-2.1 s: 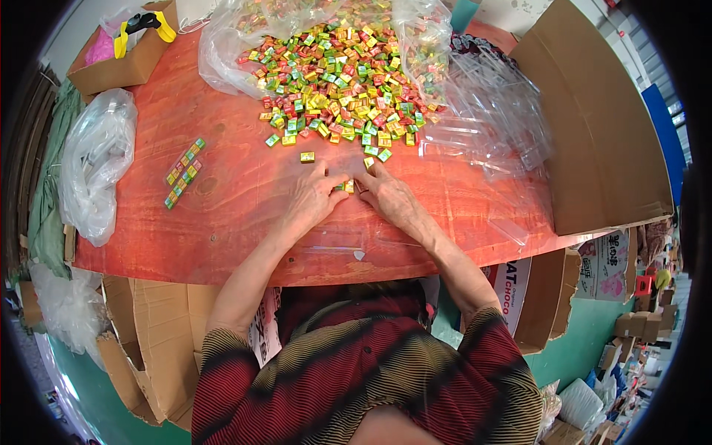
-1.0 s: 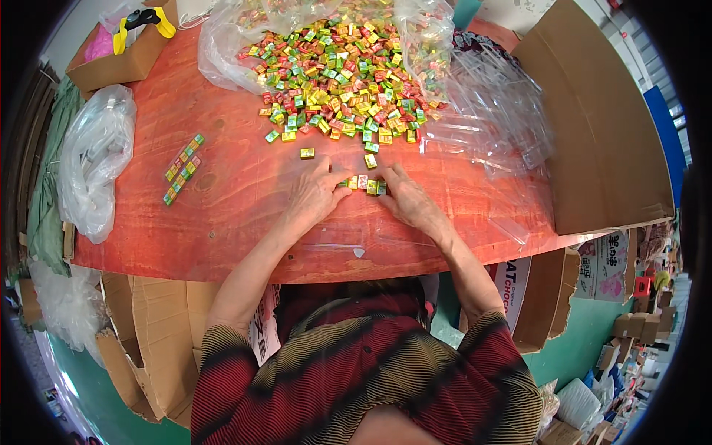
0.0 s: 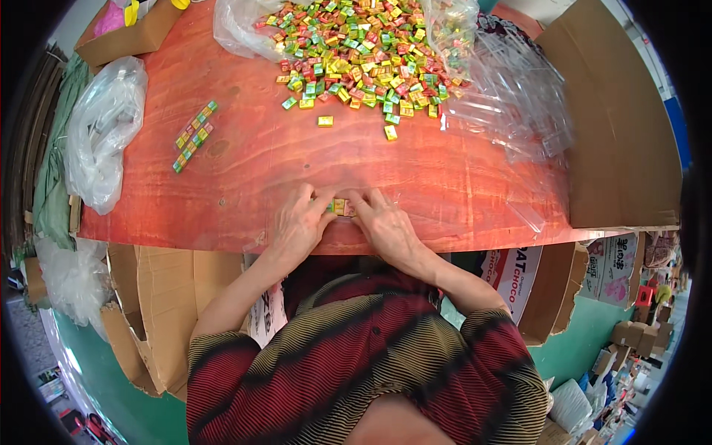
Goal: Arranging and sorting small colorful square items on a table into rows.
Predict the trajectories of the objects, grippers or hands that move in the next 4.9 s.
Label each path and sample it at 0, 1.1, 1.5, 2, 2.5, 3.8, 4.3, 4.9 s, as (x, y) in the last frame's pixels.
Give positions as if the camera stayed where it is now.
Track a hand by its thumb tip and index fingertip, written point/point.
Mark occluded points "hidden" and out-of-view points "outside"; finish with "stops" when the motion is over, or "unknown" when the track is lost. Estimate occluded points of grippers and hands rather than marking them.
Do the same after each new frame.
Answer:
narrow clear plastic candy tray: (338, 210) (262, 184) (233, 175) stops
yellow wrapped candy: (325, 120) (325, 120) (323, 127) (320, 136) (318, 145) hidden hidden hidden
left hand: (335, 217)/(336, 197) (298, 205)/(285, 175) (339, 120)/(334, 93) (335, 138)/(331, 117) (317, 151)/(309, 134) (348, 158)/(350, 132) (360, 160)/(362, 131) (372, 164)/(373, 147)
right hand: (362, 217)/(354, 201) (363, 204)/(359, 180) (357, 101)/(356, 84) (391, 123)/(383, 111) (346, 137)/(341, 127) (366, 153)/(362, 133) (403, 149)/(402, 137) (396, 163)/(392, 143)

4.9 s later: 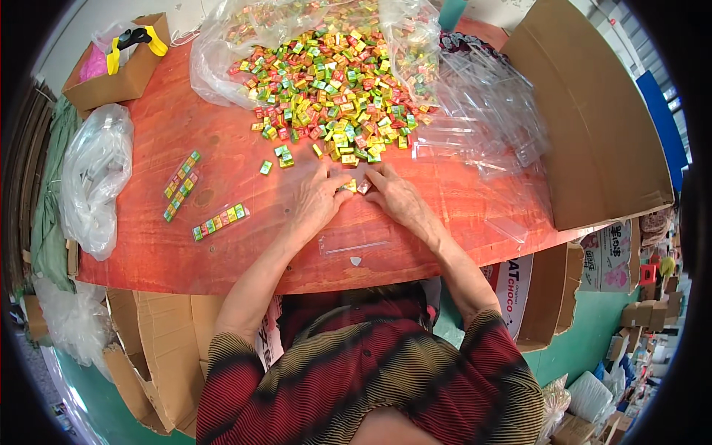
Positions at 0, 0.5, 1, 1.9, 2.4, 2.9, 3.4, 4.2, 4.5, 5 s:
narrow clear plastic candy tray: (355, 241) (355, 241) (355, 241) (355, 241) (355, 241) (355, 241) (355, 241) (357, 237) (357, 234) (301, 239)
red wrapped candy: (364, 187) (367, 187) (365, 188) (349, 188) (357, 189) (359, 192) (368, 226) (370, 234) (375, 232) hidden
left hand: (352, 198)/(351, 181) (352, 191)/(355, 177) (353, 198)/(354, 183) (336, 198)/(335, 181) (346, 202)/(344, 181) (340, 203)/(345, 181) (346, 236)/(345, 217) (371, 272)/(346, 227) unknown
right hand: (374, 194)/(369, 176) (385, 188)/(383, 176) (384, 188)/(383, 174) (362, 190)/(368, 191) (368, 193)/(365, 174) (370, 204)/(362, 180) (377, 234)/(371, 211) (370, 281)/(383, 230) (374, 279)/(386, 228) (338, 254)/(329, 221)

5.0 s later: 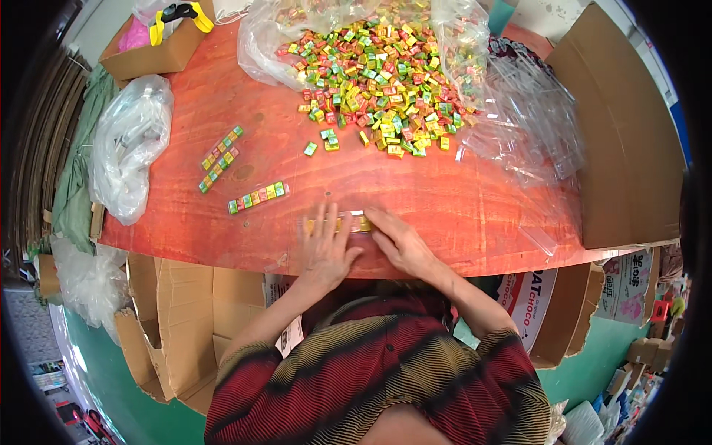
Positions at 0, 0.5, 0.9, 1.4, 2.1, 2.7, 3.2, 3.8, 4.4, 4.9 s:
narrow clear plastic candy tray: (338, 224) (275, 194) stops
narrow clear plastic candy tray: hidden hidden hidden hidden hidden (495, 212) (421, 203) (373, 240) (371, 253) (366, 251)
left hand: (362, 250)/(350, 213) (292, 201)/(279, 178) (352, 99)/(338, 61) (374, 82)/(377, 65) (373, 143)/(378, 116) (392, 224)/(392, 199) (429, 234)/(435, 212) (389, 246)/(403, 237) (375, 272)/(386, 262) (370, 266)/(381, 254)
right hand: (372, 243)/(368, 210) (360, 146)/(349, 123) (394, 101)/(402, 63) (401, 81)/(393, 65) (396, 148)/(395, 120) (471, 229)/(481, 208) (471, 240)/(478, 218) (477, 233)/(475, 216) (476, 230)/(477, 221) (447, 223)/(445, 207)

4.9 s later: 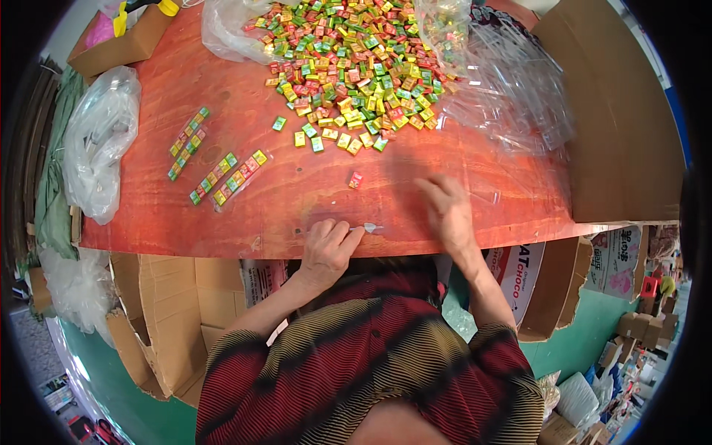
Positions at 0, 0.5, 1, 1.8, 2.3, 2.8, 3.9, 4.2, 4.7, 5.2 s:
narrow clear plastic candy tray: (345, 228) (323, 180) (345, 212) stops
green wrapped candy: hidden hidden hidden hidden hidden hidden (391, 155) (379, 160) stops
red wrapped candy: hidden hidden hidden hidden hidden hidden (387, 140) (385, 139) (386, 159) (387, 160)
left hand: (350, 244)/(360, 231) (322, 185)/(316, 164) (336, 218)/(331, 197) (341, 161)/(335, 145) (344, 160)/(342, 136) (360, 163)/(360, 144) (361, 169)/(361, 151) (360, 170)/(359, 151) (359, 173)/(359, 154) (341, 169)/(346, 144)
right hand: (428, 195)/(426, 179) (373, 172)/(365, 155) (376, 212)/(366, 194) (361, 157)/(352, 143) (365, 154)/(352, 137) (384, 164)/(384, 150) (391, 165)/(402, 154) (385, 153)/(395, 145) (390, 166)/(393, 155) (404, 126)/(408, 116)

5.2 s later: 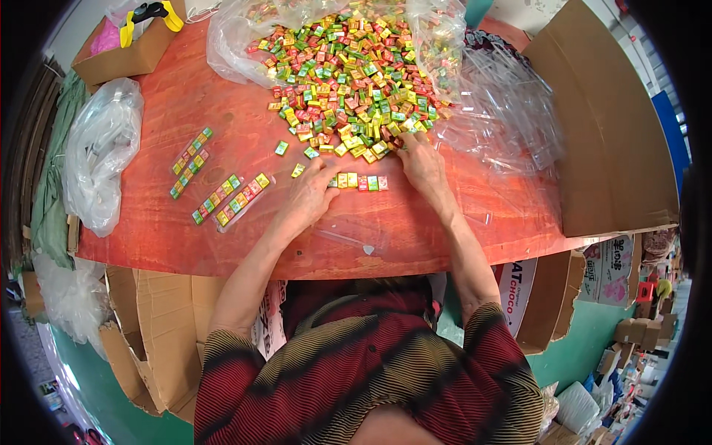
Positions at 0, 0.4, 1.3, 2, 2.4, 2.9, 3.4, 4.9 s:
narrow clear plastic candy tray: (350, 235) (350, 235) (350, 235) (350, 235) (350, 235) (350, 235) (344, 231) (328, 226)
left hand: (338, 192)/(343, 168) (341, 189)/(343, 169) (329, 192)/(330, 173) (346, 193)/(348, 172) (335, 196)/(345, 177) (345, 198)/(347, 180) (339, 252)/(336, 220) (355, 265)/(338, 217)
right hand: (399, 150)/(403, 140) (404, 147)/(409, 136) (343, 193)/(337, 168) (366, 197)/(359, 169) (372, 200)/(362, 176) (369, 200)/(367, 182) (368, 266)/(373, 234) (360, 278)/(362, 227)

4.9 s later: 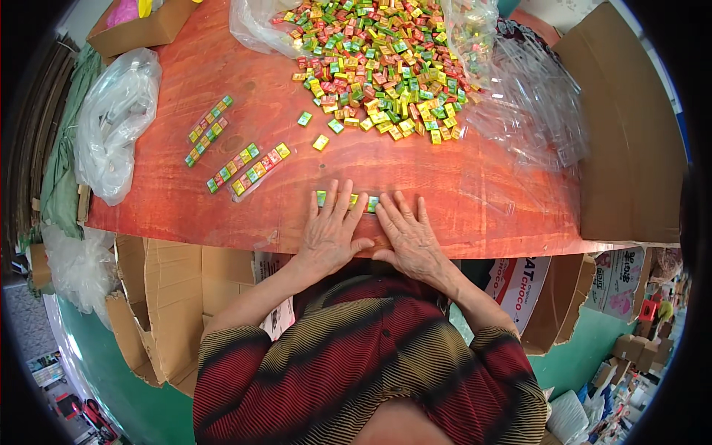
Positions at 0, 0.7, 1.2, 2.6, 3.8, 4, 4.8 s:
clear tray of colorful candies: (210, 118) (210, 118) (210, 118) (204, 60) (209, 32) stops
clear tray of colorful candies: (206, 142) (206, 142) (206, 142) (197, 74) (197, 47) stops
narrow clear plastic candy tray: (233, 167) (233, 167) (229, 168) (193, 85) (189, 57) stops
narrow clear plastic candy tray: (261, 170) (261, 170) (245, 185) (202, 96) (185, 71) stops
narrow clear plastic candy tray: (348, 202) (289, 198) (263, 203) (202, 112) (178, 82) stops
empty clear plastic tray: (487, 198) (487, 198) (487, 198) (487, 198) (487, 198) (487, 198) (423, 204)
empty clear plastic tray: hidden hidden hidden hidden (529, 180) (529, 180) (525, 212)
left hand: (373, 245)/(359, 195) (313, 194)/(282, 162) (285, 197)/(251, 171) (210, 110)/(205, 86) (215, 74)/(206, 56) (304, 126)/(309, 99) (392, 215)/(399, 199)
right hand: (376, 258)/(382, 206) (315, 157)/(307, 133) (266, 174)/(260, 151) (213, 84)/(217, 63) (267, 158)/(251, 141) (431, 198)/(428, 177) (505, 208)/(511, 200)

